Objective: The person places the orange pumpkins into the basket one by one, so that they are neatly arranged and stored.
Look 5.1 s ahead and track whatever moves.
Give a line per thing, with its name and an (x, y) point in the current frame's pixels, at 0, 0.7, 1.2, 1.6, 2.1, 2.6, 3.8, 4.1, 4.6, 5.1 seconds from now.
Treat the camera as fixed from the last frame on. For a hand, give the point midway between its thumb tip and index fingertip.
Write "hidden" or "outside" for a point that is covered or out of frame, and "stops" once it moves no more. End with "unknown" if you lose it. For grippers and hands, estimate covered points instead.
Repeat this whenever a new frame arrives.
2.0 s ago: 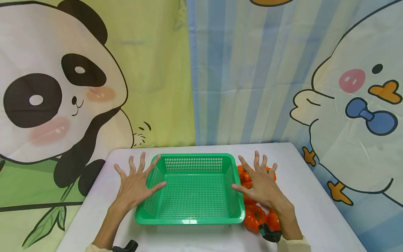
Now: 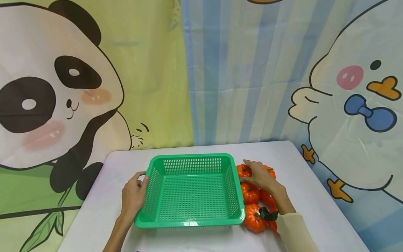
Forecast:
small orange pumpkin: (244, 173) (244, 172) (244, 172) (244, 171) (245, 171) (246, 170) (251, 167) (252, 167) (249, 167) (245, 168)
right hand: (240, 171) (239, 171) (239, 171) (240, 170) (241, 169) (243, 168) (249, 166) (249, 166) (245, 166) (241, 168)

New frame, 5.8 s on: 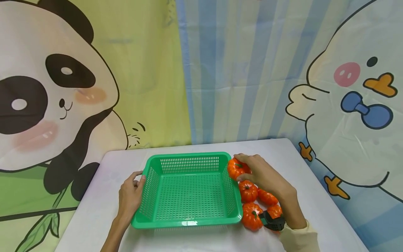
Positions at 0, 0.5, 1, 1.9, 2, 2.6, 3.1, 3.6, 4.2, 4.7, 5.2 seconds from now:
small orange pumpkin: (239, 169) (233, 172) (228, 175) (218, 181) (216, 181) (210, 186) (208, 188) (200, 191) (192, 196) (185, 199) (179, 203)
right hand: (235, 169) (228, 173) (224, 176) (211, 184) (210, 186) (203, 188) (201, 190) (194, 191) (186, 198) (179, 203) (173, 208)

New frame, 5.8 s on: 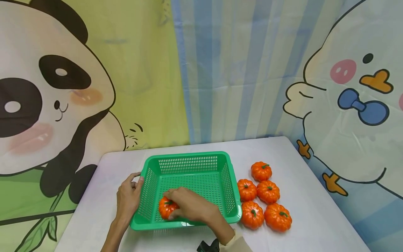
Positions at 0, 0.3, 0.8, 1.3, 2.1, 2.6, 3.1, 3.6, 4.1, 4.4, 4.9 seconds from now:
small orange pumpkin: (169, 208) (166, 209) stops
right hand: (164, 213) (160, 214) (158, 216) (156, 216) (155, 216) (156, 217) (157, 217) (156, 217) (156, 215) (157, 206) (170, 194)

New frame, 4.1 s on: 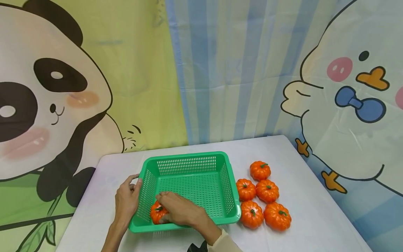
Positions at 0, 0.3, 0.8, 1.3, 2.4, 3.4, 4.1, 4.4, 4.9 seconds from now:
right hand: (155, 217) (156, 208) (169, 196) (186, 183) (229, 166) (252, 166) (259, 168) stops

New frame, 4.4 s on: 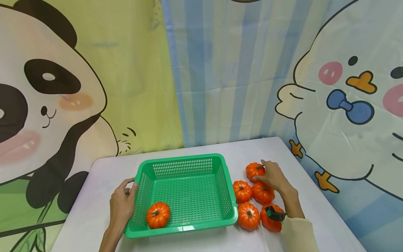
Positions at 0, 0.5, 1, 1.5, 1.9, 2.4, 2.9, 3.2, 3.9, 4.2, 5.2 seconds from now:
small orange pumpkin: (256, 172) (256, 172) (255, 172) (257, 171) (256, 169) (256, 168) (255, 166) (254, 165) (252, 167) (249, 167) (245, 166)
right hand: (257, 171) (256, 171) (256, 172) (256, 170) (256, 168) (256, 167) (254, 166) (253, 165) (251, 167) (249, 166) (245, 166)

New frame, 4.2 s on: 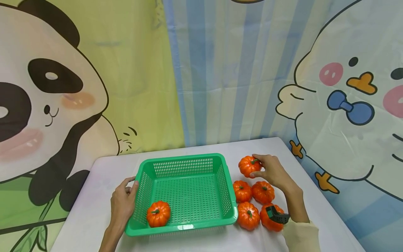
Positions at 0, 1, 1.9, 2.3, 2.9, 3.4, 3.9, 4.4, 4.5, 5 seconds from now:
small orange pumpkin: (249, 167) (246, 166) (239, 164) (236, 164) (229, 165) (223, 167) (214, 170) (207, 173) (206, 173) (200, 176)
right hand: (249, 166) (245, 166) (239, 164) (236, 164) (229, 164) (221, 166) (212, 169) (205, 172) (204, 173) (199, 176)

